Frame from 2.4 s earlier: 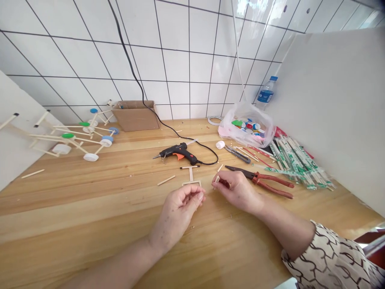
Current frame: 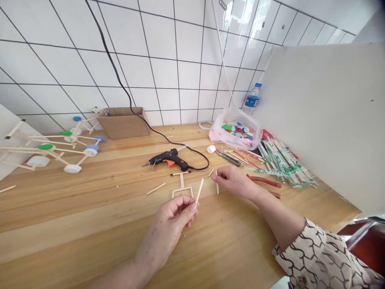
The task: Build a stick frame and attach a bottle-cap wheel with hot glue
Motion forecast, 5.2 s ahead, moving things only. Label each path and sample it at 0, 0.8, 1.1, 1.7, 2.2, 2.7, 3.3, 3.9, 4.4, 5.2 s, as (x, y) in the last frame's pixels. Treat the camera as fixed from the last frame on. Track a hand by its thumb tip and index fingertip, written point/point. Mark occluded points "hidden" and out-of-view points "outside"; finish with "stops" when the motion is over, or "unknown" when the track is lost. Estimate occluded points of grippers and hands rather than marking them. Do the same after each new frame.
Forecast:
short wooden stick: (199, 193) (217, 223) (216, 217) (192, 188) (191, 191) stops
short wooden stick: (217, 183) hidden hidden (212, 189) (200, 202) (199, 202) (199, 202) (199, 202) (200, 202) (214, 183)
longer wooden stick: hidden hidden hidden (205, 176) (192, 187) (193, 187) (194, 186) (194, 186) (195, 187) (197, 189)
left hand: (199, 203)/(198, 211) (204, 229)/(210, 237) (205, 226)/(210, 232) (197, 201)/(196, 206) (198, 199)/(196, 205) (198, 199)/(195, 206) (198, 201)/(195, 207) (198, 200)/(195, 207) (197, 201)/(195, 209) (199, 203)/(197, 210)
right hand: (213, 178)/(223, 184) (242, 155)/(243, 158) (239, 159)/(241, 155) (208, 176)/(211, 185) (191, 194)/(197, 198) (191, 194)/(196, 198) (192, 194)/(197, 198) (192, 194)/(197, 199) (192, 196)/(197, 199) (216, 183)/(213, 180)

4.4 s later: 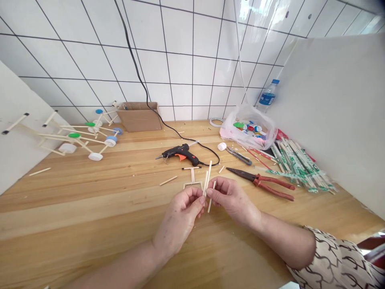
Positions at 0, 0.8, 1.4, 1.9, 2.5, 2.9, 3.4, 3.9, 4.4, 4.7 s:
short wooden stick: (205, 186) (206, 187) (213, 195) (219, 189) (217, 188) (217, 187) (214, 197) (212, 200) (218, 188) (218, 187)
short wooden stick: (212, 197) (225, 180) hidden hidden hidden hidden hidden hidden hidden hidden
longer wooden stick: (208, 181) (209, 183) (216, 189) (223, 184) (220, 184) (219, 184) (219, 191) (216, 195) (220, 186) (220, 185)
left hand: (209, 195)/(206, 202) (211, 197)/(209, 204) (212, 206)/(210, 210) (207, 195)/(209, 197) (205, 194)/(207, 197) (206, 194)/(208, 195) (212, 197)/(217, 207) (216, 202)/(219, 209) (205, 192)/(209, 193) (205, 192)/(209, 194)
right hand: (204, 190)/(209, 193) (226, 180)/(224, 177) (211, 187)/(212, 193) (217, 186)/(218, 195) (216, 189)/(216, 197) (215, 189)/(218, 198) (214, 189)/(216, 194) (210, 193)/(213, 198) (217, 190)/(217, 199) (216, 189)/(218, 199)

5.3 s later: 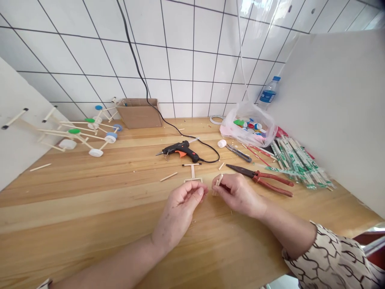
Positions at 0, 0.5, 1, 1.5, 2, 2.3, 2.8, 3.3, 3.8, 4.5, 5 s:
short wooden stick: (217, 183) (215, 189) (215, 190) (215, 191) (215, 193) (210, 203) (209, 204) (213, 199) (210, 202) (205, 185) (204, 183)
longer wooden stick: (219, 181) (220, 184) (218, 185) (218, 188) (217, 190) (212, 200) (211, 202) (215, 196) (213, 198) (209, 182) (207, 179)
left hand: (206, 188)/(209, 190) (215, 198)/(216, 203) (213, 200)/(215, 208) (213, 201)/(214, 210) (216, 202)/(217, 209) (218, 197)/(218, 194) (219, 197)/(220, 195) (222, 193)/(218, 196) (223, 192)/(218, 197) (209, 186)/(207, 196) (207, 183)/(207, 194)
right hand: (216, 186)/(216, 195) (211, 188)/(214, 194) (209, 191)/(212, 195) (213, 184)/(216, 190) (212, 187)/(216, 193) (208, 192)/(212, 199) (211, 193)/(213, 200) (218, 187)/(216, 194) (216, 188)/(211, 187) (265, 184)/(269, 188) (265, 193)/(255, 192)

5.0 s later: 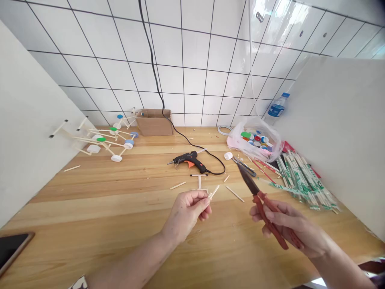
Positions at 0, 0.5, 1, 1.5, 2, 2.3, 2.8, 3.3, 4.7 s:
red-handled pliers: (260, 201) (239, 214) (235, 219) (235, 219) (236, 219) (235, 219) (234, 220) stops
short wooden stick: (210, 197) (212, 201) (214, 204) (213, 206) stops
longer wooden stick: (213, 194) (216, 199) (216, 201) (215, 204) stops
left hand: (213, 198)/(212, 208) (215, 203)/(214, 211) (216, 206)/(216, 213) (217, 206)/(217, 214) (217, 207)/(219, 214) stops
right hand: (266, 212)/(257, 209) (249, 238)/(236, 227) (243, 246)/(231, 233) (242, 243)/(232, 231) (242, 242)/(233, 234) (241, 242)/(234, 236) (241, 243)/(236, 240) (242, 244)/(236, 243) (238, 242)/(243, 246)

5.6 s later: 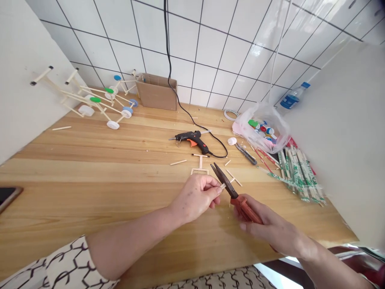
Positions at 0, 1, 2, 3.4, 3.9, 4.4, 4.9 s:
red-handled pliers: (238, 201) (243, 200) (261, 176) stops
short wooden stick: (221, 187) (227, 184) (215, 191) (217, 189) (219, 189) (220, 187) (217, 189)
longer wooden stick: (224, 186) (229, 184) (216, 192) (219, 189) (221, 189) (222, 186) (219, 190)
left hand: (223, 189)/(223, 196) (229, 187)/(228, 189) (227, 186)/(222, 191) (217, 194)/(218, 197) (217, 192)/(220, 198) (211, 190)/(217, 189) (214, 189)/(220, 190)
right hand: (241, 226)/(233, 209) (254, 228)/(249, 217) (258, 181)/(259, 176) (222, 184)/(224, 187) (217, 190)/(217, 194) (220, 186)/(218, 191) (218, 186)/(218, 193)

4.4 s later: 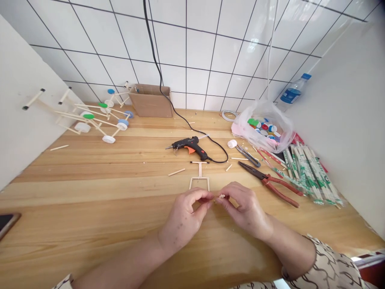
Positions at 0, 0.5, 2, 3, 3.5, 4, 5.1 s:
short wooden stick: (220, 197) (217, 200) (221, 200) (219, 203) (216, 207) (217, 206) (225, 204)
longer wooden stick: (223, 197) (219, 201) (222, 199) (221, 204) (218, 208) (219, 206) (227, 205)
left hand: (211, 202)/(217, 201) (214, 201)/(220, 201) (212, 204)/(220, 199) (220, 212)/(224, 222) (221, 212)/(222, 224) (221, 207)/(224, 222) (222, 224)/(236, 219)
right hand: (220, 197)/(218, 202) (219, 197)/(218, 204) (220, 202)/(219, 208) (216, 199)/(221, 208) (214, 204)/(219, 207) (216, 197)/(220, 206) (224, 195)/(227, 203)

